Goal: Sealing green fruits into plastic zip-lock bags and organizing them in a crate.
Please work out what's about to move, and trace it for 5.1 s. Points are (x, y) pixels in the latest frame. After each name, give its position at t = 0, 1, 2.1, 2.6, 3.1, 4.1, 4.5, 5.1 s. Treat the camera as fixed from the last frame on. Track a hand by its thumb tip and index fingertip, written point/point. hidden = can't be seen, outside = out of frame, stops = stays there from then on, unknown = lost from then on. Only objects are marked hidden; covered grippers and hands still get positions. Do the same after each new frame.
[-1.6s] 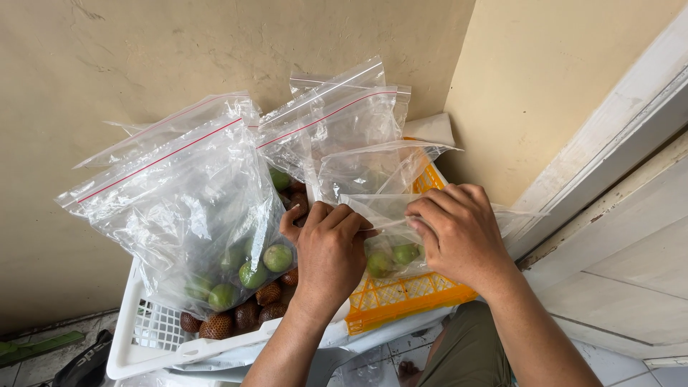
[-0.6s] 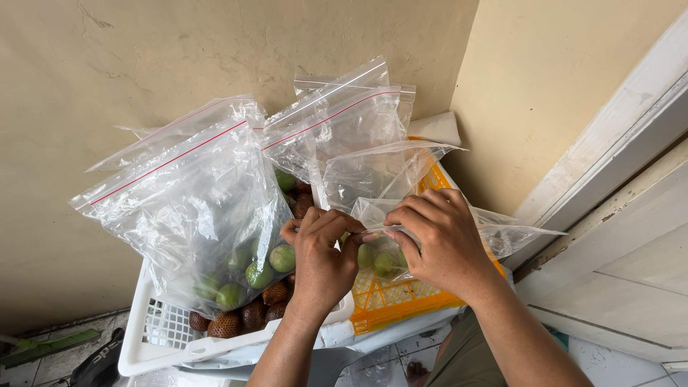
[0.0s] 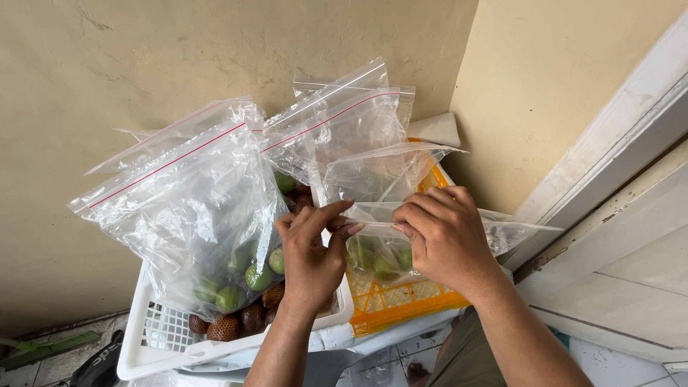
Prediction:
white-strip zip bag of green fruits: (406, 239) (401, 224) (386, 190) (384, 193) (384, 201) (377, 198) (374, 187) (374, 188)
left hand: (357, 222)/(352, 206) (341, 211)/(329, 192) (314, 161)/(316, 164) (311, 157)/(305, 162) (342, 203)/(332, 210) (320, 185)/(315, 193) (311, 179)/(313, 187) (309, 176)/(306, 179)
right hand: (397, 223)/(399, 224) (490, 196)/(548, 166) (448, 148)/(451, 150) (437, 151)/(450, 145) (413, 275)/(411, 267) (401, 254)/(390, 238) (415, 198)/(412, 160) (405, 204)/(410, 164)

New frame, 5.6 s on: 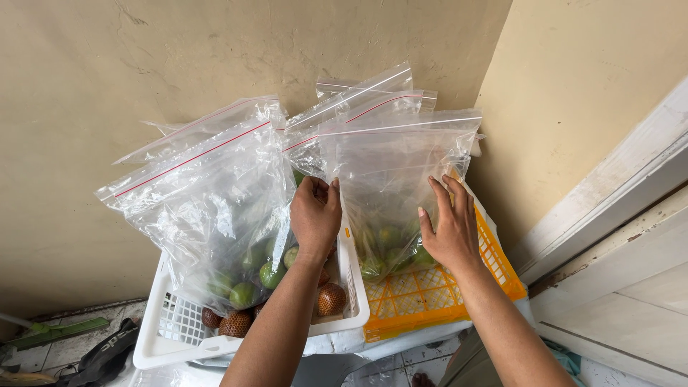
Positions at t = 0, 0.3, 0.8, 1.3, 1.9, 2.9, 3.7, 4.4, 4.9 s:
white-strip zip bag of green fruits: (396, 196) (395, 198) (396, 199) (399, 200) (402, 142) stops
red-strip zip bag of green fruits: (218, 218) (218, 218) (218, 218) (218, 218) (225, 224) (232, 233) (413, 192) (412, 220) (411, 219)
left hand: (334, 181)/(327, 190) (333, 183)/(328, 191) (337, 185)/(334, 187) (296, 178)/(296, 176) (172, 245)/(132, 249) (190, 280)/(161, 263) (362, 220)/(327, 227) (380, 249)/(364, 243) (360, 226)/(350, 230)
right hand: (422, 212)/(429, 180) (433, 213)/(438, 184) (430, 219)/(435, 186) (426, 221)/(428, 190) (278, 228)/(292, 180) (285, 232)/(278, 208) (503, 169)/(506, 170) (473, 213)/(474, 209) (479, 209)/(482, 206)

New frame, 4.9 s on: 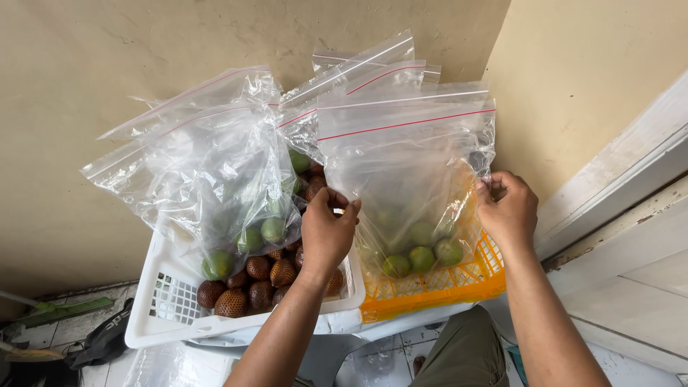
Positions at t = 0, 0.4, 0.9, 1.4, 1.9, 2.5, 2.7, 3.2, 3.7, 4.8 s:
pale-strip zip bag of green fruits: (213, 190) (213, 190) (213, 190) (213, 188) (215, 193) (222, 200) (219, 195) (221, 204) (211, 188) (367, 174)
left hand: (356, 202)/(346, 206) (352, 203)/(345, 203) (252, 201)/(245, 202) (184, 227)/(138, 222) (194, 229)/(151, 225) (205, 234)/(202, 239) (172, 223)/(170, 223) (173, 218)/(150, 230) (138, 223)/(149, 227) (263, 193)/(285, 195)
right hand: (482, 186)/(485, 183) (490, 185)/(503, 172) (317, 215)/(317, 191) (268, 210)/(287, 173) (265, 196)/(269, 198) (272, 195)/(276, 183) (278, 180)/(284, 183) (290, 184)/(292, 183) (296, 176)/(298, 178) (482, 146)/(486, 147)

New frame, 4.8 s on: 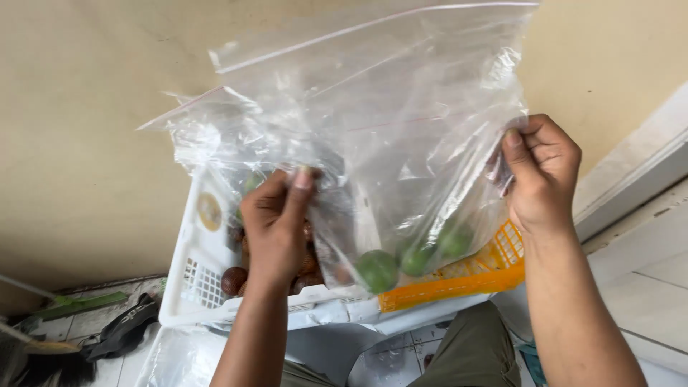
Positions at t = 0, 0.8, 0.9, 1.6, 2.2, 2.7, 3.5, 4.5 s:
pale-strip zip bag of green fruits: (403, 156) (449, 206) (449, 205) (445, 205) (437, 200) stops
pink-strip zip bag of green fruits: (231, 140) (231, 140) (231, 140) (231, 140) (231, 140) (231, 140) (243, 145) (253, 158)
left hand: (306, 174)/(323, 178) (382, 203)/(378, 207) (380, 204)/(377, 207) (370, 198)/(353, 205) (407, 234)/(392, 186) (400, 222)/(395, 194) (284, 188)/(263, 182) (228, 181)/(225, 185)
right hand: (509, 134)/(511, 135) (510, 199)/(513, 197) (516, 195)/(520, 191) (537, 192)/(549, 180) (429, 188)/(449, 141) (436, 196)/(452, 156) (292, 193)/(295, 166) (308, 160)/(306, 166)

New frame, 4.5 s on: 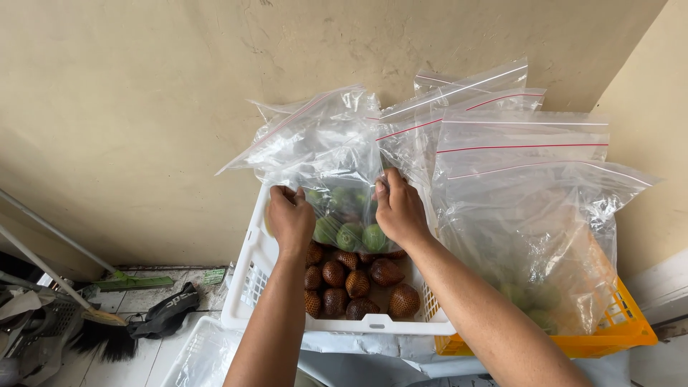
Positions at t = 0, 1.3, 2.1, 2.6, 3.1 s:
pink-strip zip bag of green fruits: (328, 174) (331, 182) (332, 187) (337, 183) (370, 178)
left hand: (296, 192)/(292, 196) (287, 195)/(284, 191) (315, 214)/(293, 204) (298, 192)/(293, 191) (305, 221)/(312, 217)
right hand: (381, 183)/(377, 189) (387, 215)/(385, 166) (374, 237)/(383, 199) (369, 217)/(375, 220) (463, 215)/(459, 208)

